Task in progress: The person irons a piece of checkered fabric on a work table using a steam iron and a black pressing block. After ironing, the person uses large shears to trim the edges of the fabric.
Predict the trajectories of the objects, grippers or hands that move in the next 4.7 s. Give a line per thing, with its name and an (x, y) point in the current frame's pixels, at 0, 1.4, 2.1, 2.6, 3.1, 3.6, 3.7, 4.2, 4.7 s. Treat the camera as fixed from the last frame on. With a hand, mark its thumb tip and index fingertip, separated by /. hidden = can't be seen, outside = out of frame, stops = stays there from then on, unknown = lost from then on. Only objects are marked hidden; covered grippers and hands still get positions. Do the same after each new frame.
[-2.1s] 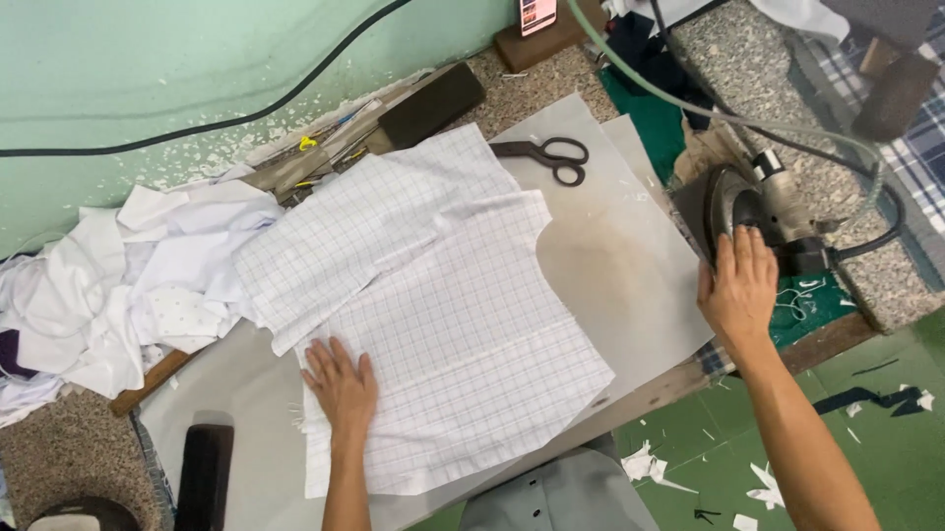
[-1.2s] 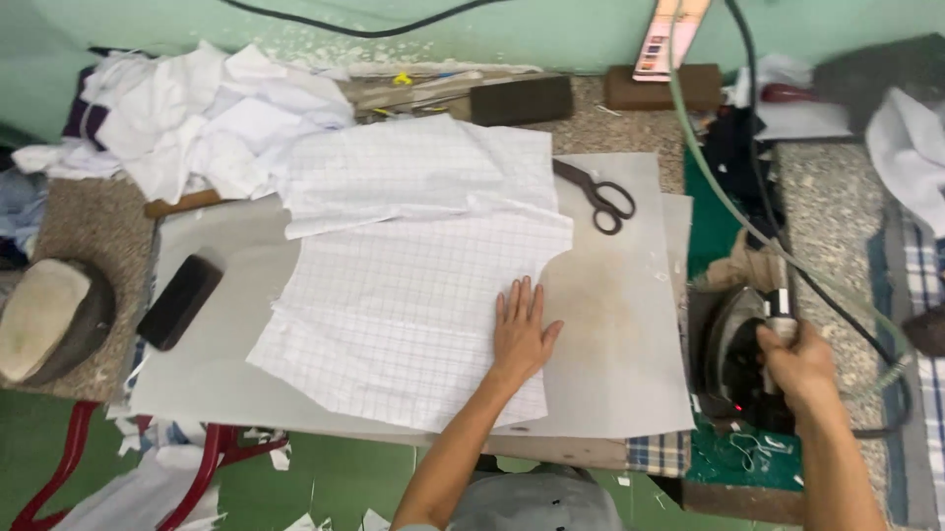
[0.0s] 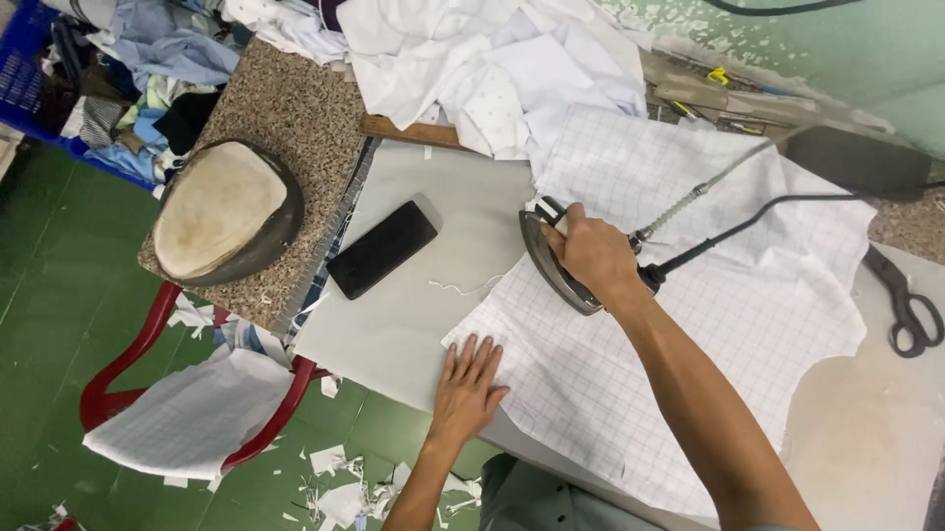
steam iron: (573, 260) (942, 499) (900, 435) (642, 373) (558, 318) (565, 324) (565, 324) (516, 309) (477, 292)
black pressing block: (382, 249) (730, 412) (758, 453) (758, 453) (758, 453) (754, 444) (753, 420) (626, 360) (626, 354)
left hand: (512, 385)/(503, 347) (745, 461)/(747, 414) (436, 361)/(386, 361) (553, 339)/(541, 301) (499, 338)/(485, 319) (810, 476)/(791, 446) (761, 434)/(761, 445) (640, 385)/(655, 358) (643, 373)/(654, 343)
right hand: (545, 232)/(572, 232) outside (908, 412)/(932, 375) (623, 373)/(637, 342) (533, 313)/(562, 304) (531, 312)/(560, 298) (528, 317)/(563, 301) (486, 309)/(510, 291) (450, 296)/(471, 276)

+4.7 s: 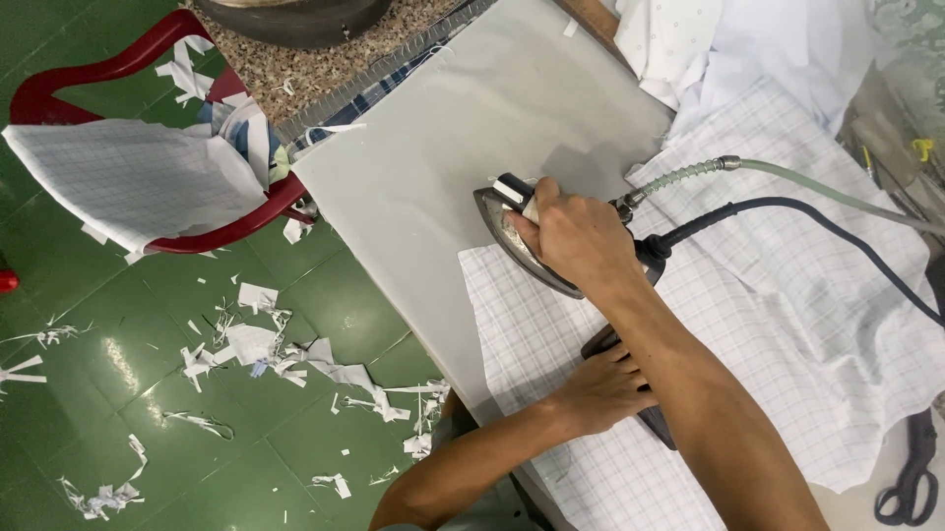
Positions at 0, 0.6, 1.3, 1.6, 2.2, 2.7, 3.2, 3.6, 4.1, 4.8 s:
steam iron: (546, 236) (613, 178) (669, 412) (740, 507) outside outside outside outside outside (560, 376)
black pressing block: (635, 383) (624, 316) (572, 242) (582, 305) (677, 435) (676, 443) (677, 440) (710, 518) (645, 384) (391, 163)
left hand: (641, 410)/(674, 391) (630, 338)/(658, 321) (566, 277)/(598, 246) (568, 335)/(615, 318) (647, 453)/(699, 457) (652, 462)/(702, 464) (653, 454)/(702, 467) outside (631, 413)/(674, 405) (399, 195)/(393, 153)
right hand: (514, 221)/(549, 213) (564, 173)/(600, 142) (611, 387)/(642, 380) (693, 458)/(715, 480) outside outside outside outside outside (525, 335)/(558, 347)

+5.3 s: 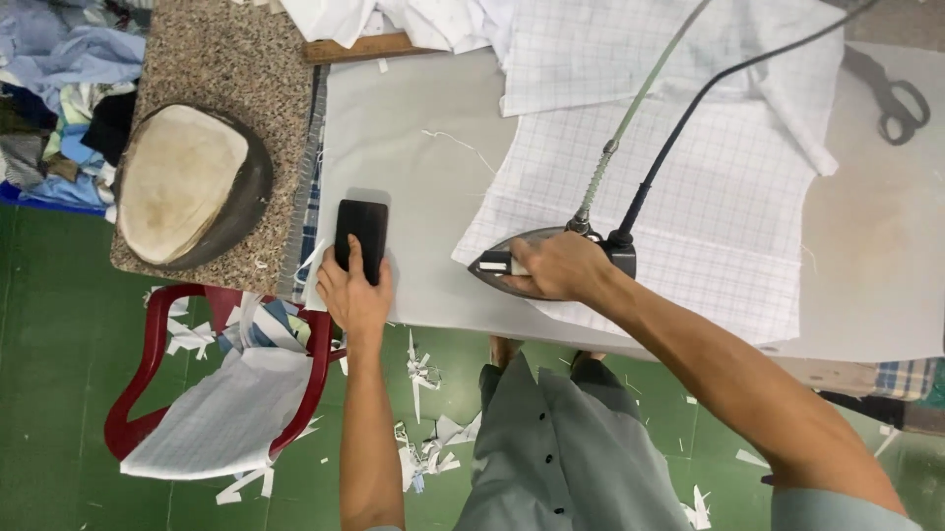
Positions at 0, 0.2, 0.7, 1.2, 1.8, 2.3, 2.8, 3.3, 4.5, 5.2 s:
steam iron: (546, 265) (616, 275) (797, 332) outside outside stops
black pressing block: (360, 243) (357, 243) (625, 256) (839, 278) (876, 263) stops
large black shears: (886, 91) (886, 91) (886, 91) (886, 91) (886, 91) (887, 91) outside (844, 430) (822, 424) (793, 395)
left hand: (382, 257)/(353, 237) (387, 261)/(355, 236) (660, 284)/(654, 246) (917, 317)/(879, 267) (722, 345)/(717, 332) (756, 375)/(754, 371) (799, 229)/(780, 227) (799, 259)/(818, 239) (777, 336)/(786, 320) (776, 338)/(782, 335)
right hand: (509, 285)/(523, 255) (579, 304)/(595, 273) (788, 371)/(791, 342) outside outside (903, 131)/(914, 88) outside (854, 478)/(825, 454) (852, 466)/(797, 460) (800, 430)/(767, 427)

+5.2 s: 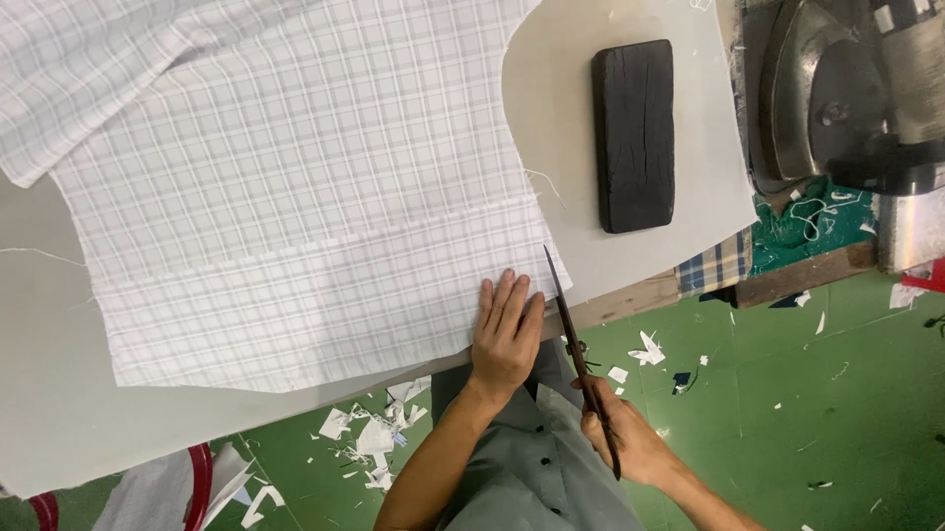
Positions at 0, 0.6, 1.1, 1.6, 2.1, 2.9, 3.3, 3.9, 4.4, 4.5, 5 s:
large black shears: (579, 357) (575, 333) (570, 320) (556, 287) (548, 264) (534, 262) (544, 319) (579, 458) (393, 492) (337, 488) outside
left hand: (539, 299)/(542, 297) (540, 300)/(541, 300) (539, 305)/(540, 304) (536, 310)/(538, 302) (535, 311)/(535, 306) (527, 312)/(529, 307) (535, 342)/(534, 336) (440, 450)/(441, 444) (298, 493)/(295, 480) (230, 481)/(229, 467) (93, 424)/(76, 413)
right hand: (582, 409)/(568, 395) (580, 387)/(565, 373) (575, 373)/(563, 356) (551, 339)/(562, 347) (553, 312)/(554, 328) (536, 296)/(537, 321) (550, 348)/(540, 367) (559, 478)/(541, 443) (408, 505)/(413, 503) (356, 512)/(362, 484) outside

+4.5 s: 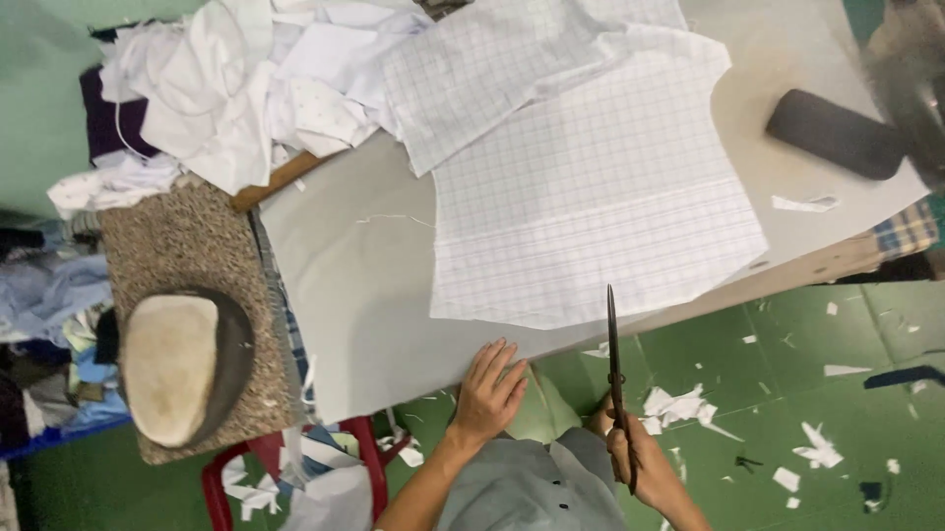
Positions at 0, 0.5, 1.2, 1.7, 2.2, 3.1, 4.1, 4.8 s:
large black shears: (616, 381) (463, 407) (434, 360) (439, 361) (434, 325) (427, 278) (434, 270) (473, 286)
left hand: (523, 376)/(524, 362) (416, 335)/(411, 323) (417, 304)/(422, 304) (416, 303)/(422, 305) (416, 303)/(420, 304) (424, 310)/(422, 311) (422, 306)/(422, 309) (392, 302)/(393, 299)
right hand: (616, 430)/(600, 431) (457, 456)/(449, 450) (417, 394)/(418, 397) (427, 395)/(424, 396) (423, 357)/(422, 373) (428, 302)/(417, 334) (439, 290)/(425, 315) (465, 323)/(456, 329)

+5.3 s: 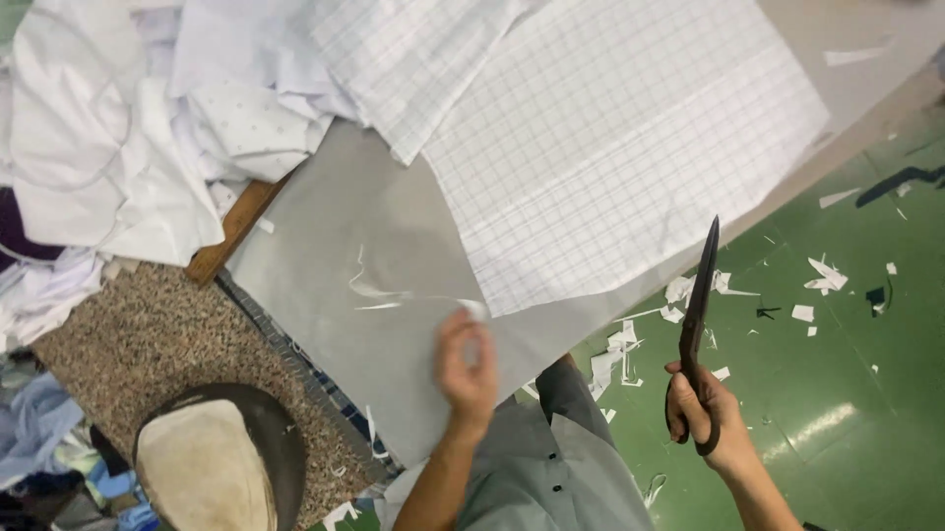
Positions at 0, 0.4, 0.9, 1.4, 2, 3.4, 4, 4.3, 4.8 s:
large black shears: (692, 332) (742, 379) (671, 373) (655, 315) (649, 298) (704, 234) (729, 207) (732, 204) (751, 182)
left hand: (482, 334)/(481, 330) (651, 378)/(655, 364) (623, 310)/(630, 268) (628, 274)/(647, 256) stops
right hand: (676, 379)/(663, 374) (723, 423)/(714, 410) (699, 420)/(666, 415) (654, 350)/(617, 341) (631, 317)/(606, 323) (683, 246)/(650, 270) (708, 219)/(674, 249) (713, 216)/(674, 243) (726, 192)/(696, 229)

